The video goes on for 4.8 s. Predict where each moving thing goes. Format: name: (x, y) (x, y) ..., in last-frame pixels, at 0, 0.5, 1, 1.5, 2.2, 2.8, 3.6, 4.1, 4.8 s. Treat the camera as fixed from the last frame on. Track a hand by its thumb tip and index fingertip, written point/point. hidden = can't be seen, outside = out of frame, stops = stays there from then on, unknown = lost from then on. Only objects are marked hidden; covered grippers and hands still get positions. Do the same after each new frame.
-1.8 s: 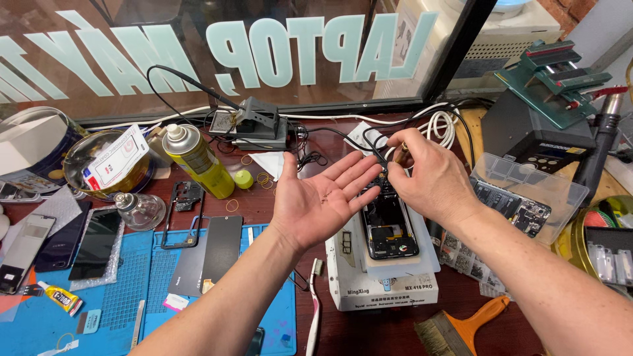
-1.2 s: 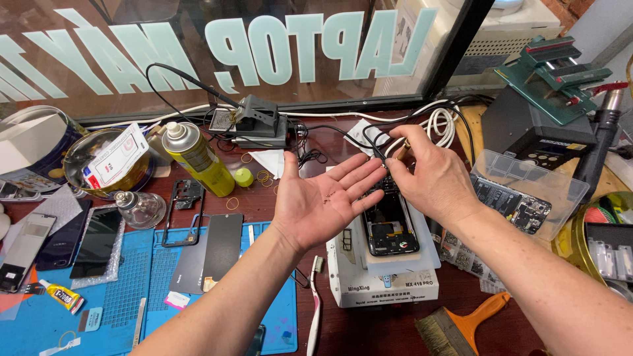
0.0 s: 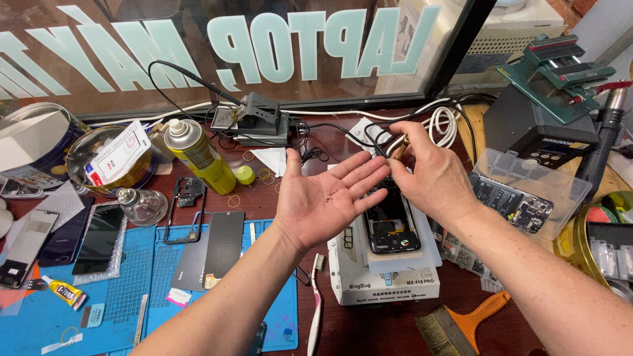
gold precision screwdriver: (398, 153) (381, 142) (379, 152) (409, 135) (410, 130) (414, 137) (428, 142) (443, 151) (434, 158)
bunch of tiny screws: (328, 198) (337, 198) (343, 194) hidden hidden hidden hidden hidden hidden
left hand: (285, 147)/(371, 153) (293, 145)/(381, 152) (301, 135)/(392, 145) (354, 154)/(372, 160) (354, 155)/(371, 162) (358, 162)/(372, 161) (366, 162)/(380, 172) (381, 173)/(394, 182) (376, 180)/(389, 192)
right hand: (393, 159)/(396, 128) (373, 148)/(392, 97) (369, 153)/(387, 110) (405, 126)/(434, 98) (404, 127)/(435, 91) (405, 129)/(436, 100) (424, 136)/(455, 101) (438, 149)/(466, 106) (423, 160)/(447, 121)

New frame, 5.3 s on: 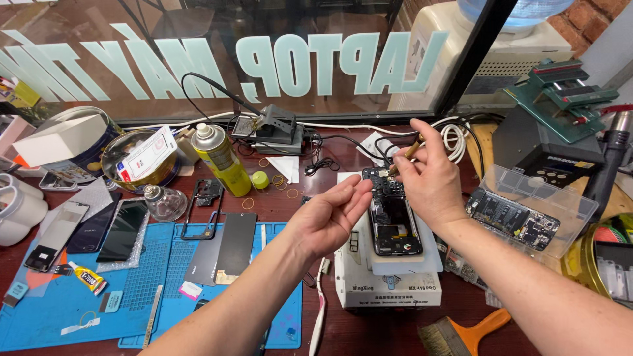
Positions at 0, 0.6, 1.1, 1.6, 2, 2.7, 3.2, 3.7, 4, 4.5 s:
gold precision screwdriver: (405, 156) (394, 160) (389, 160) (385, 162) (384, 157) (366, 155) (378, 153) (403, 154) (416, 155) (528, 207)
bunch of tiny screws: hidden hidden hidden hidden hidden (314, 196) (329, 194) (361, 198) (369, 203) hidden
left hand: (349, 184)/(360, 176) (333, 178)/(347, 162) (307, 163)/(346, 162) unknown
right hand: (399, 158)/(413, 123) (385, 166)/(397, 132) (388, 154)/(387, 131) (383, 151)/(383, 133) (377, 156)/(380, 130) (367, 146)/(383, 124) (377, 151)/(390, 132) (397, 155)/(427, 110) (414, 151)/(445, 109) (532, 196)/(531, 188)

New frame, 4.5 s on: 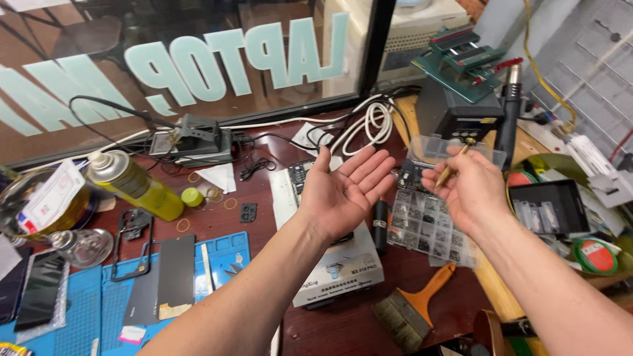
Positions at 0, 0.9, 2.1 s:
gold precision screwdriver: (450, 169) (426, 180) (433, 192)
left hand: (322, 148)/(375, 148) (354, 149)/(425, 157) (393, 220)/(387, 212)
right hand: (451, 159)/(450, 151) (439, 170)/(439, 163) (433, 187)/(442, 185)

